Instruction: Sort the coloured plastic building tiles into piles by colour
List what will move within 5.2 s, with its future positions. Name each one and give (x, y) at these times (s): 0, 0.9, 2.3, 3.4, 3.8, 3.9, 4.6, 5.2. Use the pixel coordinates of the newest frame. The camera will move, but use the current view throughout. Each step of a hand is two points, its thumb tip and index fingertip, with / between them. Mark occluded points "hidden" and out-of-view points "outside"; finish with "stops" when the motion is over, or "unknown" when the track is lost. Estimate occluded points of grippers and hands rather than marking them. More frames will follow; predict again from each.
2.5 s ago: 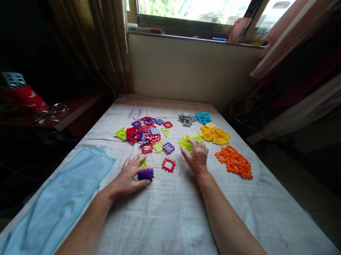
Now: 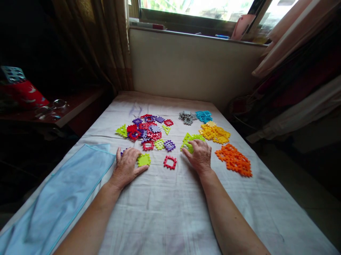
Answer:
solid green square tile: (144, 161) (187, 146) (185, 148) hidden hidden hidden hidden hidden
green lattice square tile: (159, 145) (159, 145) (149, 148) (179, 138) (178, 141) hidden hidden hidden
purple window tile: (169, 145) (169, 145) (152, 154) (150, 163) stops
left hand: (146, 164)/(142, 155) (152, 166)/(154, 150) (142, 158)/(145, 154) (142, 159)/(146, 155) (142, 158)/(146, 155) (142, 158)/(145, 155) (141, 158)/(145, 156) (139, 155)/(142, 151)
right hand: (184, 147)/(187, 144) (189, 144)/(189, 142) (151, 157)/(154, 158) (180, 136)/(181, 135) (180, 133)/(179, 132) (174, 133)/(174, 130) (171, 134)/(170, 132) (188, 149)/(185, 149)

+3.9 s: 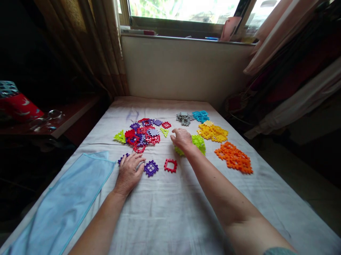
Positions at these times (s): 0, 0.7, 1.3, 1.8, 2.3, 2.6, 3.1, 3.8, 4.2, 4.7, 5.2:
green triangle tile: (120, 136) (120, 136) (120, 136) (121, 137) (122, 143) (124, 145) (167, 163) (201, 147) hidden hidden hidden
small green cutout tile: hidden hidden hidden hidden hidden hidden (133, 149) (132, 148) (132, 147) (183, 142) (182, 140)
left hand: (142, 164)/(145, 161) (141, 164)/(145, 161) (138, 160)/(142, 156) (118, 142)/(118, 135) (120, 146)/(121, 144) (125, 148)/(125, 146) (162, 163)/(162, 161) (134, 153)/(126, 146) (132, 148)/(129, 146) (179, 142)/(179, 141) (183, 142)/(183, 137)
right hand: (172, 136)/(172, 133) (169, 136)/(169, 134) (187, 151)/(185, 151) (176, 166)/(173, 168) (177, 165)/(174, 167) (176, 165)/(174, 166) (173, 168)/(171, 158) (201, 146)/(200, 143) (204, 148)/(203, 142) (207, 147)/(208, 142) (206, 147)/(206, 142)

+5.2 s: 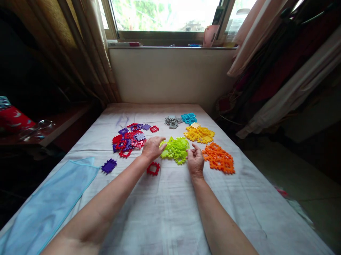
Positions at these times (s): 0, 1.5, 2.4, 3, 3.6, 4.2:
red square frame tile: (153, 169) (138, 159) (140, 159) (143, 170) stops
pile of green tiles: (175, 149) (170, 138) (168, 136) (170, 138) stops
pile of red and purple tiles: (129, 139) (129, 139) (129, 139) (131, 139) (129, 147) (130, 152)
left hand: (166, 145)/(167, 140) (137, 162)/(139, 158) (134, 161)/(139, 157) (115, 152)/(114, 146) (113, 151)/(111, 144) (111, 151)/(110, 144)
right hand: (189, 150)/(191, 144) (164, 143)/(170, 133) (162, 141)/(167, 132) (142, 123)/(148, 121) (126, 134)/(129, 131) (121, 129)/(125, 124)

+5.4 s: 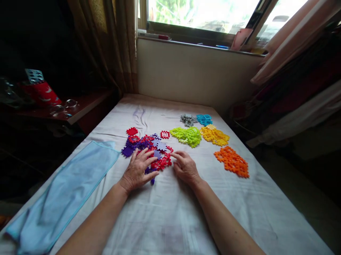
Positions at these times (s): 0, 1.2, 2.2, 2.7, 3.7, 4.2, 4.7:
red round-hole tile: hidden (170, 154) (182, 151) (186, 154) stops
pile of red and purple tiles: (148, 150) (147, 140) stops
left hand: (156, 171)/(157, 159) (151, 157)/(151, 156) (151, 157)/(153, 156) (151, 157)/(153, 155) (151, 157)/(152, 154) (153, 156)/(154, 153) (155, 158)/(156, 154)
right hand: (175, 162)/(168, 155) (191, 155)/(192, 151) (182, 157)/(182, 150) (186, 160)/(185, 155) (226, 142)/(225, 139) (233, 150)/(234, 147) unknown

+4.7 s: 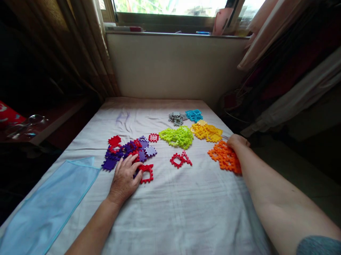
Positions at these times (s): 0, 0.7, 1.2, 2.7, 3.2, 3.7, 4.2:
red square frame tile: (146, 174) (146, 174) (146, 174) (176, 161) (178, 162) hidden hidden
left hand: (141, 170)/(142, 165) (136, 171)/(141, 168) (142, 177)/(145, 168) (131, 170)/(132, 164) (129, 167)/(127, 158) (129, 168)/(131, 165) (132, 169)/(133, 165)

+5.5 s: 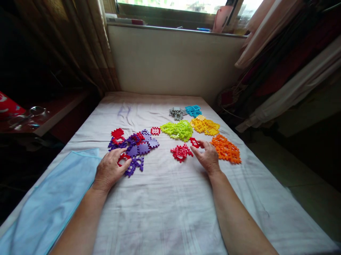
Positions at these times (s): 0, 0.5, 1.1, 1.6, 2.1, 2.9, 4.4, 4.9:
red slotted tile: (194, 143) (189, 149) hidden hidden hidden hidden hidden hidden
red arch-hole tile: (124, 159) (123, 156) (125, 154) (148, 168) (154, 163) (169, 161) hidden hidden
red window tile: hidden hidden hidden hidden hidden hidden (142, 147) (153, 145)
pile of red and purple tiles: (133, 145) (133, 145) (133, 145) (133, 145) (133, 145) (129, 144) (125, 150) (125, 149)
left hand: (129, 158)/(127, 150) (126, 156)/(126, 151) (126, 151)/(124, 148) (148, 159)/(145, 155) (151, 158)/(148, 155) (150, 156)/(150, 145) (128, 156)/(129, 150) (130, 157)/(130, 150)
right hand: (191, 145)/(196, 143) (192, 145)/(193, 149) (182, 150)/(179, 151) (154, 169)/(152, 166) (174, 156)/(174, 160) (169, 165)/(164, 158) (147, 151)/(147, 148) (154, 149)/(156, 145)

